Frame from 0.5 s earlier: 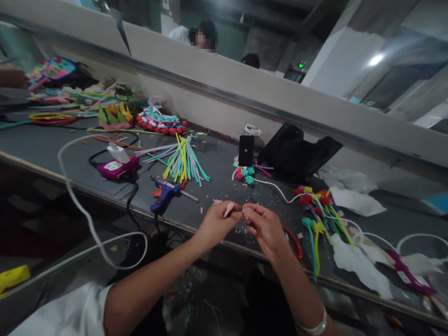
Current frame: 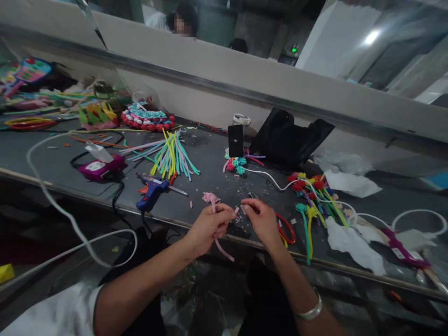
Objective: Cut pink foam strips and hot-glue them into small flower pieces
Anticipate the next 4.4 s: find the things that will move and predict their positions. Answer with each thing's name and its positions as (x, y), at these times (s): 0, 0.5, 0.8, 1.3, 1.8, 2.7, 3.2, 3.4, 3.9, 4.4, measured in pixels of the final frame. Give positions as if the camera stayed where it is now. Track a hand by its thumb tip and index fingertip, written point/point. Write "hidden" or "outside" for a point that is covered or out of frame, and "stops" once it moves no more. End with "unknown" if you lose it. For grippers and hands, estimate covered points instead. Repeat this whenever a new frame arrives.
yellow and red scissors: (281, 225) (267, 219) (267, 219) (267, 219) (260, 218) (250, 211) stops
black smartphone: (235, 141) (235, 141) (235, 141) (235, 141) (235, 141) (213, 141) (235, 123) (243, 124) (238, 131) (237, 131)
long pink fuzzy strip: (216, 238) (211, 236) (215, 237) (215, 237) (206, 244) (181, 205) (194, 214) (195, 216) stops
small pink snippet: (237, 211) (231, 206) (233, 205) (236, 209) (232, 214) (206, 209) (217, 220) (219, 222) stops
left hand: (237, 215)/(232, 217) (230, 211)/(226, 212) (234, 211)/(228, 214) (235, 213)/(229, 215) (231, 219)/(227, 220) (206, 208)/(203, 216) (216, 219)/(213, 227) (218, 222)/(214, 229) stops
right hand: (245, 205)/(241, 203) (273, 226)/(273, 212) (275, 228)/(279, 214) (273, 232)/(276, 220) (265, 224)/(263, 215) (215, 154)/(221, 137) (230, 134)/(250, 121) (237, 132)/(258, 125) (233, 140)/(252, 131) (231, 140)/(250, 131)

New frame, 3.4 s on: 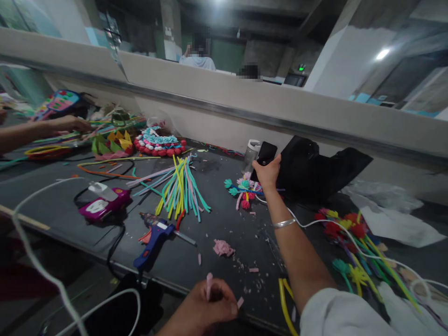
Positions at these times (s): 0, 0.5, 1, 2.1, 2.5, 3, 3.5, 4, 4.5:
black smartphone: (265, 157) (257, 163) (256, 163) (255, 166) (259, 163) (256, 157) (257, 156) (256, 161) (255, 162)
long pink fuzzy strip: (209, 287) (208, 289) (210, 290) (210, 292) (211, 294) (210, 294) (210, 295) stops
small pink snippet: (240, 302) (240, 306) (241, 308) (241, 311) (242, 313) (240, 314) (241, 316) stops
left hand: (239, 307)/(233, 310) (240, 310)/(232, 315) (239, 311)/(232, 316) (238, 309)/(232, 318) (241, 314)/(230, 321) (241, 316)/(232, 321) (244, 316)/(232, 322) (245, 319)/(232, 325) (241, 312)/(232, 324)
right hand: (256, 162)/(280, 155) (250, 170)/(273, 160) (248, 170)/(271, 161) (245, 172)/(269, 162) (247, 170)/(271, 159) (247, 163)/(271, 150) (247, 163)/(271, 151) (246, 167)/(269, 156) (245, 167)/(268, 157)

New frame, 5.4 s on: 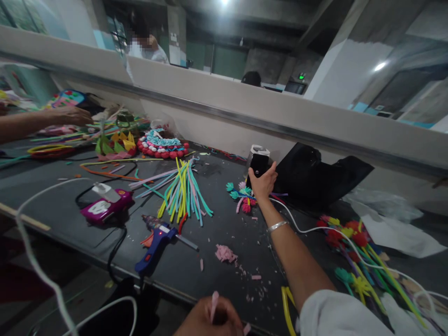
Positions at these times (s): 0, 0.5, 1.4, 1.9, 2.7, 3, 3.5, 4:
yellow and red scissors: (285, 291) (285, 291) (333, 307) outside outside outside outside outside
long pink fuzzy strip: (214, 305) outside outside outside outside outside outside outside
small pink snippet: (246, 329) (249, 305) (296, 282) (286, 288) (295, 314) (296, 313) (299, 315) (307, 319)
left hand: (247, 327)/(237, 335) (248, 313)/(241, 314) (298, 293)/(290, 293) (292, 302)/(280, 302) (307, 330)/(287, 321) (309, 334)/(289, 324) (311, 335)/(287, 330) (312, 334)/(298, 331)
right hand: (251, 170)/(276, 163) (284, 262)/(281, 243) outside/(318, 298) outside/(321, 312) outside/(306, 325) outside/(306, 329) outside/(304, 330) outside/(326, 328)

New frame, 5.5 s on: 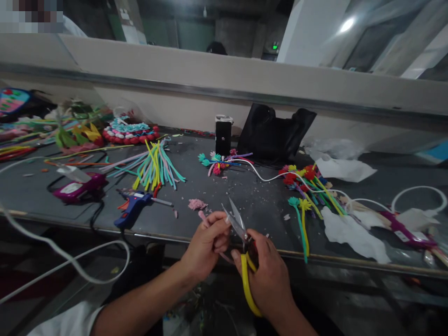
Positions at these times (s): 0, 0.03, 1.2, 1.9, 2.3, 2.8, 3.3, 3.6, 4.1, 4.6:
yellow and red scissors: (245, 248) (245, 248) (246, 253) (263, 243) (268, 242) (246, 249) (242, 249) (242, 249) (266, 237) (271, 239)
long pink fuzzy strip: (222, 254) (222, 254) (222, 254) (219, 231) (223, 237) (217, 250) (215, 249) (216, 250) (222, 261) (221, 269)
small pink snippet: (228, 220) (228, 220) (231, 221) (245, 234) (237, 225) (227, 214) (223, 218) (224, 218) (238, 224) (234, 223)
left hand: (230, 220)/(226, 224) (230, 220)/(226, 224) (234, 222)/(230, 226) (245, 236)/(242, 239) (248, 244)/(245, 250) (228, 220)/(224, 222) (224, 217)/(222, 220) (225, 218)/(222, 220) (238, 229)/(234, 233) (247, 244)/(243, 248)
right hand: (239, 251)/(246, 233) (239, 251)/(246, 233) (240, 254)/(245, 239) (247, 243)/(254, 227) (253, 238)/(257, 224) (241, 249)/(247, 233) (242, 251)/(244, 235) (243, 252)/(244, 236) (250, 235)/(254, 223) (250, 236)/(255, 221)

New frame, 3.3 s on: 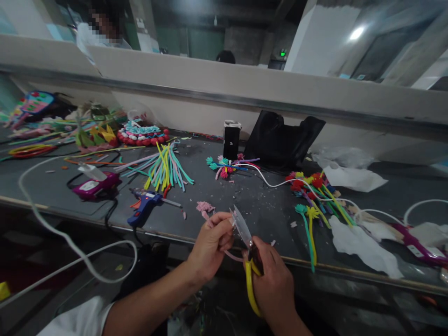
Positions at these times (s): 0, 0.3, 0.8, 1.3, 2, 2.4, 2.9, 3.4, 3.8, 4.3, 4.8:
yellow and red scissors: (250, 253) (250, 253) (274, 242) (279, 245) (267, 245) (247, 261) (248, 262) (244, 260) (253, 239) (226, 214) (248, 214)
long pink fuzzy strip: (225, 251) (226, 251) (231, 263) (230, 271) (226, 256) (223, 256) (224, 257) (220, 258) (212, 252) (198, 238) (205, 244)
small pink snippet: (233, 221) (234, 221) (247, 228) (243, 226) (238, 223) (231, 226) (232, 227) (230, 227) (226, 218) hidden hidden
left hand: (234, 219)/(231, 223) (235, 221)/(232, 223) (248, 233)/(243, 237) (256, 248)/(252, 251) (241, 229)/(237, 231) (234, 227)/(228, 230) (234, 228)/(229, 230) (231, 227)/(228, 229) (226, 222)/(221, 225) (216, 212)/(210, 212) (226, 215)/(226, 216)
right hand: (249, 255)/(252, 239) (250, 255)/(252, 240) (259, 239)/(262, 227) (259, 240)/(264, 226) (255, 243)/(256, 233) (236, 262)/(243, 244) (239, 263)/(243, 248) (233, 262)/(235, 256) (244, 239)/(249, 229) (235, 220)/(227, 209) (239, 218)/(240, 206)

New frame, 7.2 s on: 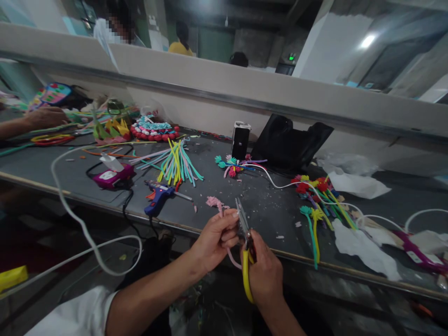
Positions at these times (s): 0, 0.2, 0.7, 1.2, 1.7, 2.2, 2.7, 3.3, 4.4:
yellow and red scissors: (246, 244) (246, 243) (248, 245) (248, 246) (247, 245) (248, 245) (271, 237) (276, 238) (243, 249)
long pink fuzzy strip: (230, 253) (230, 253) (233, 258) (234, 260) (232, 258) (233, 261) (229, 254) (232, 230) (226, 248)
small pink snippet: (237, 215) (237, 215) (242, 222) (243, 224) (241, 221) (243, 224) (246, 221) hidden (234, 215)
left hand: (240, 217)/(230, 222) (240, 218)/(231, 222) (244, 225)/(235, 230) (246, 225)/(237, 228) (244, 224)/(235, 227) (245, 228)/(238, 229) (246, 224)/(241, 227) (252, 237)/(250, 240) (236, 217)/(230, 221)
right hand: (248, 246)/(247, 232) (248, 247)/(248, 232) (248, 249)/(247, 232) (252, 250)/(248, 231) (251, 249)/(247, 228) (247, 248)/(242, 232) (256, 232)/(261, 221) (258, 232)/(264, 220) (243, 252)/(245, 232)

